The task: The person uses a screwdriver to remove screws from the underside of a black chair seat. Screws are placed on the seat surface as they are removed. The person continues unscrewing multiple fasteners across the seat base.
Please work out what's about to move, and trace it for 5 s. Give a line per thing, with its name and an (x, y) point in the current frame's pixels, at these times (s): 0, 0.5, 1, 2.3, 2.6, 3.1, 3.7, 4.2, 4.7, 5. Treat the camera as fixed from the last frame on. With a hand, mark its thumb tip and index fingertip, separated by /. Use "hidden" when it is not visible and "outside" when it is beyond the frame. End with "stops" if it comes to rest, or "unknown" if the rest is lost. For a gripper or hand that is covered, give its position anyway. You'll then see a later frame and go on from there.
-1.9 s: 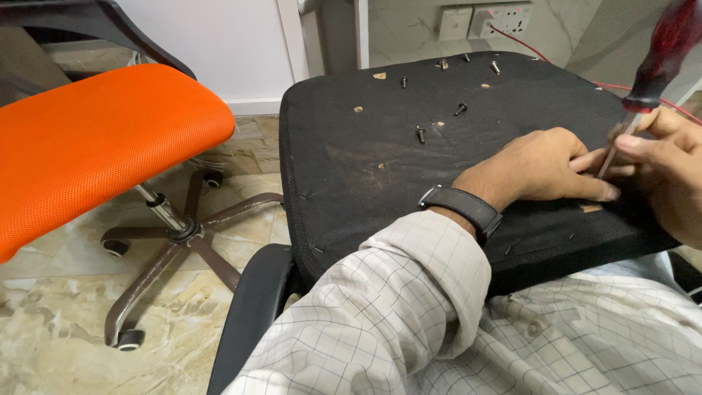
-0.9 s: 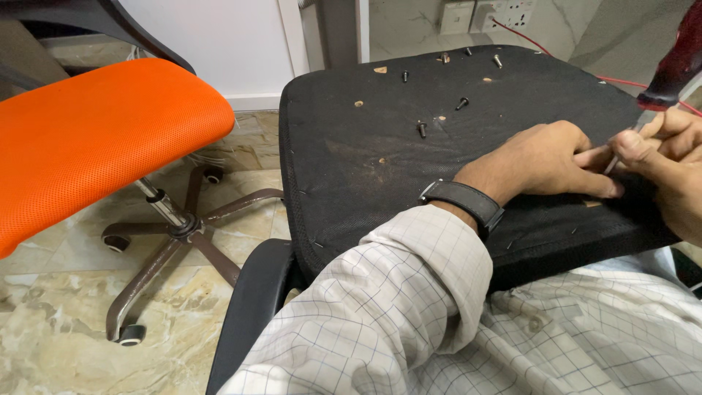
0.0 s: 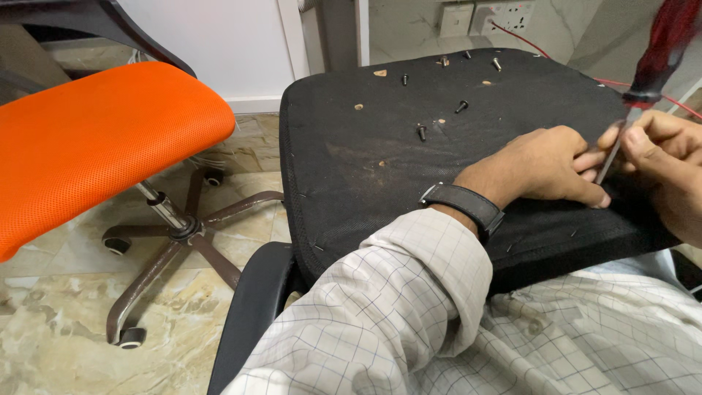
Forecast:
red-handled screwdriver: (642, 95) (649, 95) (640, 96) (617, 92) (663, 73) (679, 85) (667, 95) (674, 112) (684, 119) (680, 115)
left hand: (601, 205)/(571, 184) (603, 207)/(569, 188) (605, 206)/(571, 179) (610, 195)/(575, 181) (598, 211)/(577, 190) (597, 208)/(567, 187) (596, 204)/(579, 188) (594, 202)/(579, 185) (598, 204)/(589, 182) (604, 201)/(603, 168)
right hand: (632, 137)/(611, 144) (635, 134)/(610, 146) (618, 144)/(614, 149) (623, 141)/(604, 150) (639, 124)/(631, 137) (620, 135)/(614, 154) (607, 147)/(605, 155) (608, 158)/(619, 172) (633, 151)/(615, 177) (625, 141)/(614, 155)

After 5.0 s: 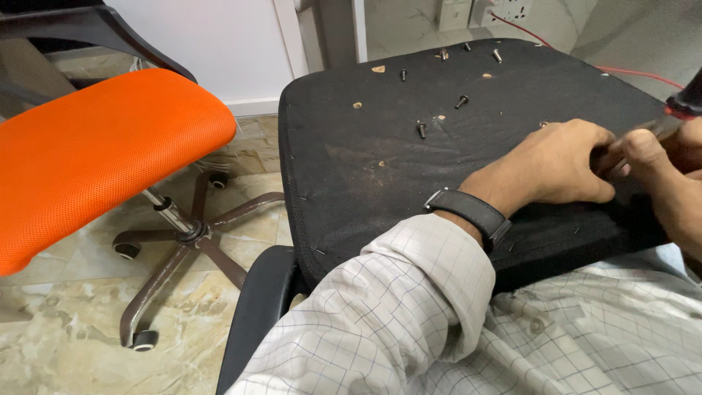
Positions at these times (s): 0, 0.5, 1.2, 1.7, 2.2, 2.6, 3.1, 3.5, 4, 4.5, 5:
red-handled screwdriver: (684, 105) (673, 100) (659, 99) (646, 96) (638, 93) (640, 90) (654, 99) (668, 91) (660, 89) (675, 94) (682, 99)
left hand: (608, 196)/(606, 162) (604, 196)/(597, 169) (600, 196)/(588, 167) (603, 197)/(581, 164) (603, 193)/(576, 172) (606, 198)/(580, 175) (606, 198)/(590, 169) (604, 194)/(585, 176) (603, 195)/(583, 174) (599, 197)/(583, 175) (597, 198)/(587, 180)
right hand: (628, 134)/(617, 148) (634, 139)/(632, 144) (616, 142)/(628, 149) (617, 142)/(615, 149) (617, 146)/(621, 140) (623, 140)/(619, 151) (613, 151)/(621, 148) (628, 133)/(607, 147) (620, 136)/(619, 146) (624, 133)/(631, 140) (620, 145)/(613, 161)

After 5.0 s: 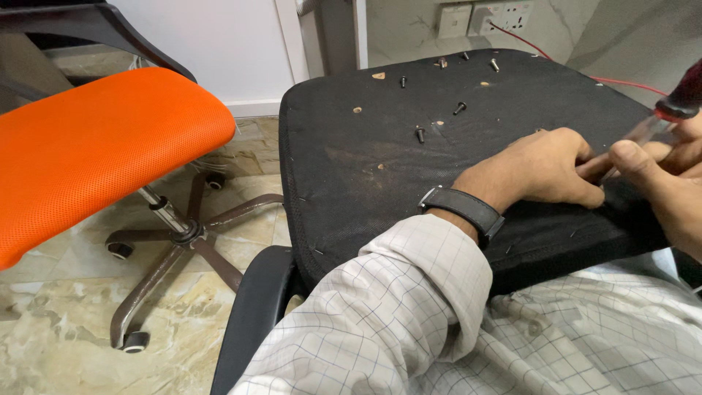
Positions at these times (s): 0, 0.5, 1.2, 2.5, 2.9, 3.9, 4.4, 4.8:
red-handled screwdriver: (677, 108) (692, 93) (659, 101) (683, 104) (688, 100) (666, 97) (671, 100) (682, 99)
left hand: (594, 203)/(584, 185) (604, 202)/(589, 177) stops
right hand: (616, 151)/(609, 167) (654, 123)/(621, 143) (630, 140)/(630, 147) (630, 141)/(618, 153) (623, 142)/(626, 142) (640, 133)/(620, 142) (639, 139)/(629, 146) (642, 133)/(630, 137)

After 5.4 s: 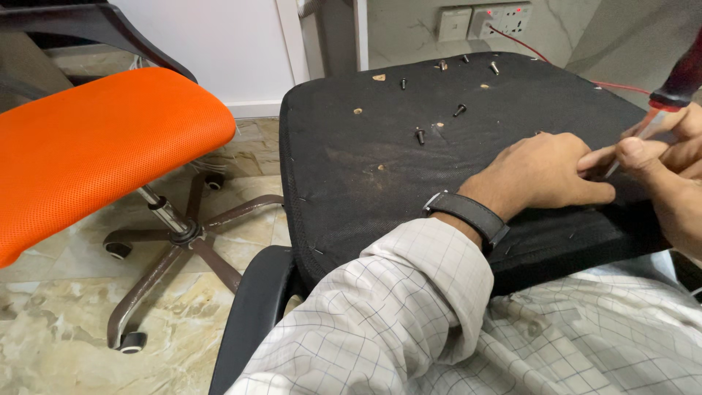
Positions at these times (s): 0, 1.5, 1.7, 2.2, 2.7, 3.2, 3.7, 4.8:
red-handled screwdriver: (669, 99) (641, 90) (626, 95) (653, 100) (683, 98) (693, 94) (689, 112) (677, 106)
left hand: (607, 199)/(579, 181) (604, 197)/(578, 181) (605, 200)/(583, 182) (603, 197)/(586, 190) (593, 209)/(587, 189) (608, 198)/(589, 182) (615, 210)/(577, 197) (597, 211)/(580, 187)
right hand: (630, 142)/(631, 130) (630, 143)/(624, 135) (610, 156)/(621, 146) (607, 155)/(621, 135) (638, 148)/(633, 143) (659, 122)/(624, 158) (653, 129)/(621, 166) (642, 140)/(615, 150)

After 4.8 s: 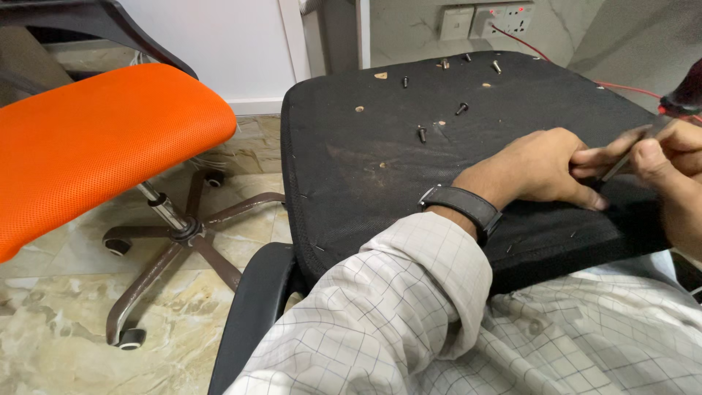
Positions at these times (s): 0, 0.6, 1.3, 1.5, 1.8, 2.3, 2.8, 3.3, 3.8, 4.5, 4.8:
red-handled screwdriver: (679, 105) (671, 98) (663, 99) (672, 97) (667, 94) (664, 91) (652, 91) (674, 95) (670, 93) (658, 87) (676, 92)
right hand: (643, 139)/(616, 149) (623, 144)/(631, 143) (622, 143)/(625, 141) (630, 136)/(614, 147) (632, 139)/(628, 131) (638, 139)/(613, 151) (619, 146)/(635, 130) (642, 139)/(626, 151) (635, 135)/(621, 151) (636, 134)/(615, 141) (625, 143)/(626, 133)

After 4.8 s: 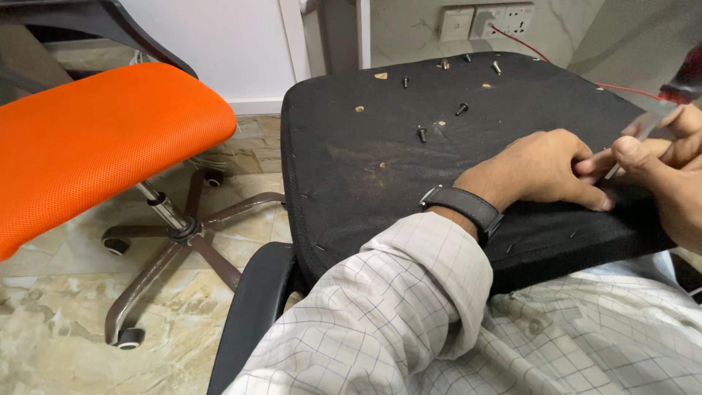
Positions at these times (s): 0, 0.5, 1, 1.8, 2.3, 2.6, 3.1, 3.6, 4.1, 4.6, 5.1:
red-handled screwdriver: (678, 93) (674, 95) (672, 104) (663, 94) (659, 93) (664, 89) (674, 92) (670, 95) (676, 100) (677, 104) (665, 93)
right hand: (627, 144)/(628, 134) (642, 131)/(603, 147) (625, 146)/(604, 149) (633, 147)/(621, 150) (621, 150)/(628, 145) (633, 138)/(618, 159) (626, 142)/(632, 143) (621, 148)/(615, 139) (640, 143)/(610, 158) (624, 151)/(624, 164) (624, 147)/(632, 136)

